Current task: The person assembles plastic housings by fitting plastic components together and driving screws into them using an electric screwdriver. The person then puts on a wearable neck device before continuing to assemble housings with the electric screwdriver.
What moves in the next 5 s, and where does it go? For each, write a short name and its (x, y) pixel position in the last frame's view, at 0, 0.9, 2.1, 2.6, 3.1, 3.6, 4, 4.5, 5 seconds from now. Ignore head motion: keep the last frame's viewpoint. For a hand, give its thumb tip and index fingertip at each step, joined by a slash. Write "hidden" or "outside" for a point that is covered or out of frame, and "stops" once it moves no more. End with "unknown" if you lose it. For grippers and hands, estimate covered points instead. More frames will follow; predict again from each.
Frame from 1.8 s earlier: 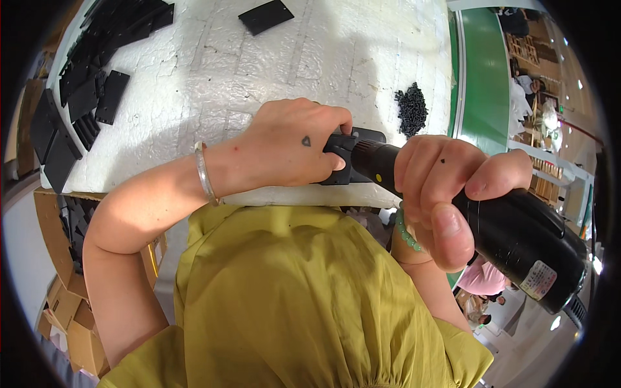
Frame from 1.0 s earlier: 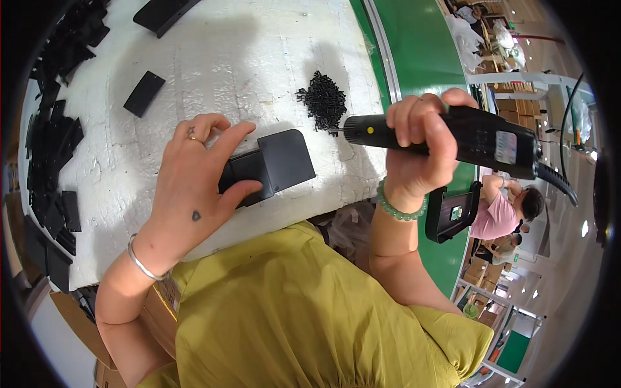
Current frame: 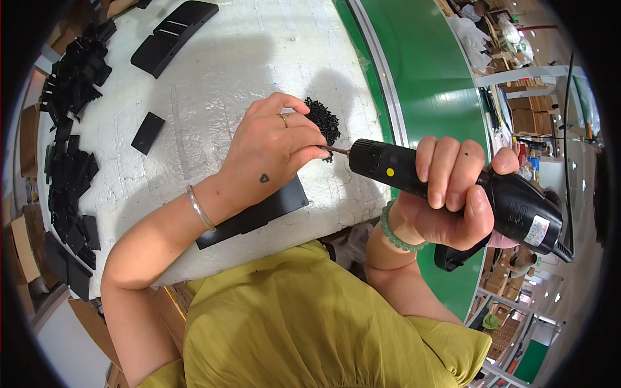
black electric screwdriver: (461, 189) (405, 254) (289, 310) (289, 298) (306, 170) (366, 170) (296, 167) (311, 152) (325, 148)
black hinged plastic housing: (254, 211) (254, 211) (254, 199) (252, 193) (246, 181) (286, 169) (62, 227) (66, 300) hidden
black hinged plastic housing: (67, 266) (67, 266) (67, 266) (67, 266) (67, 266) (67, 266) (67, 266) (62, 281) hidden
left hand: (319, 153)/(317, 144) (287, 191)/(289, 179) (254, 215)/(240, 181) (252, 200)/(237, 165) (242, 220)/(219, 152) (90, 206)/(126, 200) (87, 273)/(86, 265) (83, 310)/(83, 307) (51, 247)/(50, 231)
right hand: (479, 194)/(512, 147) (410, 294)/(469, 261) (270, 323)/(281, 311) (279, 313)/(299, 287) (257, 212)/(273, 136) (292, 234)/(309, 136) (268, 177)/(263, 115) (294, 146)/(284, 99) (281, 172)/(281, 120)

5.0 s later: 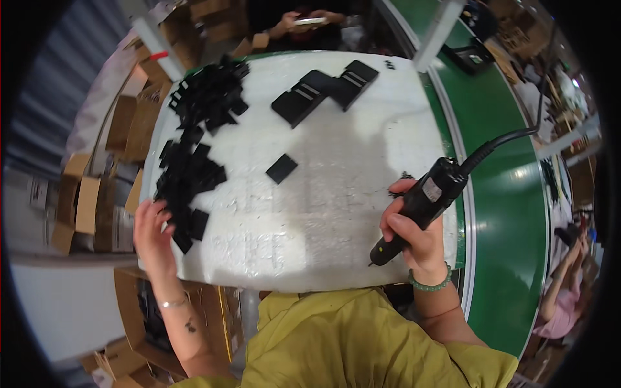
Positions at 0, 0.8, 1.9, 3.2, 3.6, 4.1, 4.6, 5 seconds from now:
black electric screwdriver: (419, 209) (487, 220) (500, 218) (487, 232) (491, 239) (479, 253) (459, 257) (415, 260)
black hinged plastic housing: (303, 97) (294, 116) (339, 248) stops
small black plastic plate: (281, 169) (281, 169) (281, 169) (280, 164) (307, 192) (341, 246) stops
left hand: (151, 215)/(153, 203) (288, 149)/(285, 102) (403, 217)/(410, 208) (286, 173)/(268, 153) (303, 189)/(304, 172) (343, 248)/(346, 231) (339, 240)/(345, 213) (345, 255)/(336, 233)
right hand: (391, 219)/(393, 186) (484, 212)/(494, 184) (503, 207)/(517, 178) (495, 230)/(513, 196) (493, 241)/(511, 204) (497, 253)/(521, 206) (478, 271)/(498, 230) (414, 275)/(436, 227)

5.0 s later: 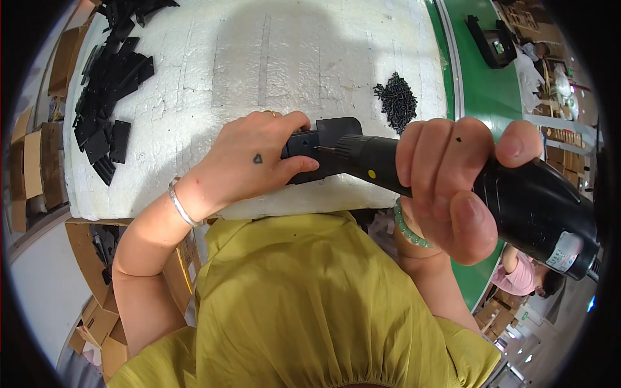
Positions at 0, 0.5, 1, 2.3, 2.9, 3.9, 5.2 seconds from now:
black electric screwdriver: (471, 189) (436, 170) (408, 165) (512, 120) (532, 162) (437, 235) (472, 232)
black hinged plastic housing: (306, 153) (310, 158) (311, 157) (308, 157) (308, 157) (307, 153) (299, 118)
small black plastic plate: (302, 146) (303, 148) (304, 147) (312, 158) (312, 158) (304, 149) (294, 116)
left hand: (311, 164)/(300, 133) (315, 161)/(303, 134) (316, 163)/(302, 138) (376, 96)/(385, 78) (398, 112)/(392, 97) (306, 160)/(297, 128) (298, 131)/(294, 96)
right hand: (460, 214)/(518, 141) (375, 175)/(440, 111) (331, 177)/(395, 118) (518, 104)/(529, 86) (548, 172)/(571, 142) (407, 277)/(469, 233) (467, 276)/(501, 215)

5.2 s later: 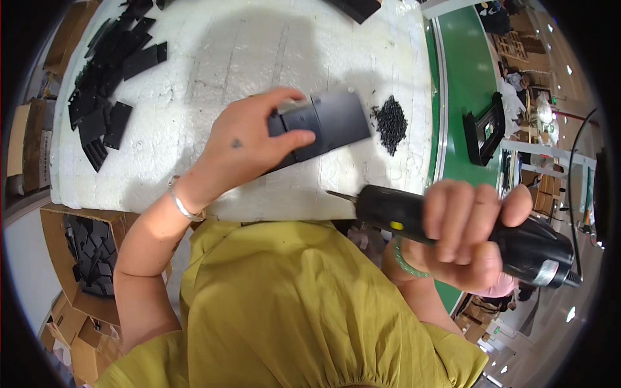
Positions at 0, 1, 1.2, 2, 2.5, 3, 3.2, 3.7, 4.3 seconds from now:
black electric screwdriver: (466, 228) (425, 143) (394, 136) (466, 189) (470, 156) (480, 114) (467, 79) (505, 129) (518, 146)
black hinged plastic housing: (303, 131) (317, 161) (62, 150) hidden hidden (95, 100) stops
black hinged plastic housing: (357, 8) (357, 8) (357, 8) outside outside (313, 151) (321, 149) stops
small black plastic plate: (301, 129) (333, 153) (63, 150) hidden hidden hidden hidden hidden hidden
left hand: (301, 144)/(299, 110) (288, 221)/(298, 189) (73, 183)/(71, 171) (280, 10)/outside (261, 6)/outside (287, 184)/(305, 127) (311, 185)/(319, 97) (364, 104)/(370, 87) (360, 115)/(362, 106)
right hand: (464, 262)/(487, 214) (379, 176)/(397, 98) (380, 133)/(371, 81) (440, 192)/(449, 158) (461, 162)/(464, 130) (469, 93)/(478, 77) (454, 58)/(463, 52) (511, 122)/(524, 95) (510, 156)/(534, 124)

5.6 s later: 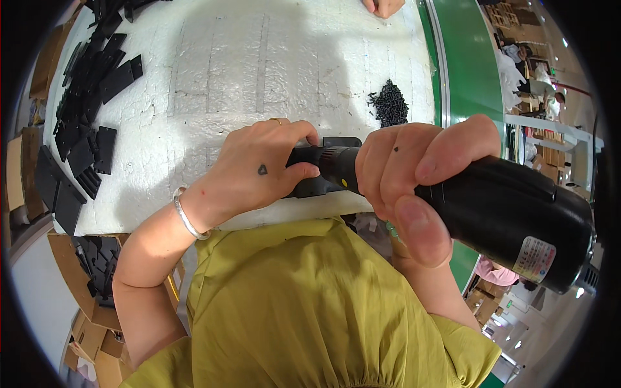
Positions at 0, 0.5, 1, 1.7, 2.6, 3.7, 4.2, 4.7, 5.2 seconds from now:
black electric screwdriver: (461, 199) (465, 195) (475, 102) (498, 178) (468, 223) (445, 238) (408, 117) (476, 157) (414, 121)
black hinged plastic housing: (306, 173) (309, 169) (305, 150) (313, 156) (313, 156) (306, 148) (350, 90) (417, 136) (55, 156)
left hand: (312, 168)/(310, 143) (314, 169)/(312, 145) (298, 151)/(297, 118) (375, 127)/(376, 116) (307, 133)/(311, 78) (306, 159)/(304, 120) (344, 133)/(323, 62) (122, 48)/(170, 49) (74, 201)/(69, 182)
right hand: (395, 209)/(447, 160) (417, 205)/(457, 155) (468, 79)/(478, 66) (531, 178)/(550, 146) (469, 244)/(509, 203) (382, 250)/(426, 222) (360, 136)/(367, 101) (415, 176)/(409, 123) (415, 112)/(405, 75)

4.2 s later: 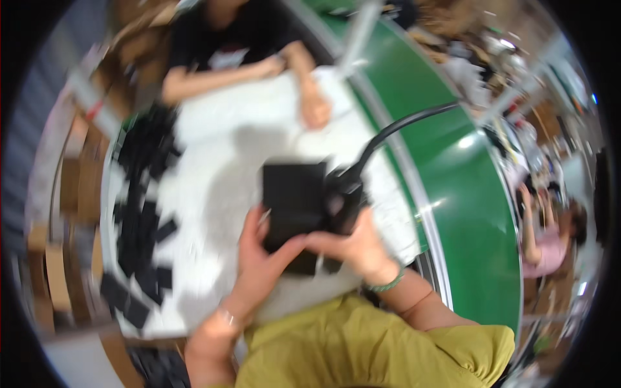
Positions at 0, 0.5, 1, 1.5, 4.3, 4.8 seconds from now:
black electric screwdriver: (340, 209) (381, 209) (354, 209) (359, 205) (398, 172) (398, 172)
black hinged plastic housing: (124, 300) (124, 300) (124, 300) (121, 325) hidden hidden
black hinged plastic housing: (294, 213) (332, 226) (125, 282) (114, 331) hidden hidden
left hand: (297, 243)/(275, 201) (160, 224)/(187, 221) (144, 311)/(138, 300) (126, 346)/(125, 341) unknown
right hand: (306, 241)/(308, 214) (339, 251)/(332, 218) (346, 201)/(335, 175) (354, 193)/(343, 166) (384, 229)/(385, 220) (392, 231)/(393, 222)

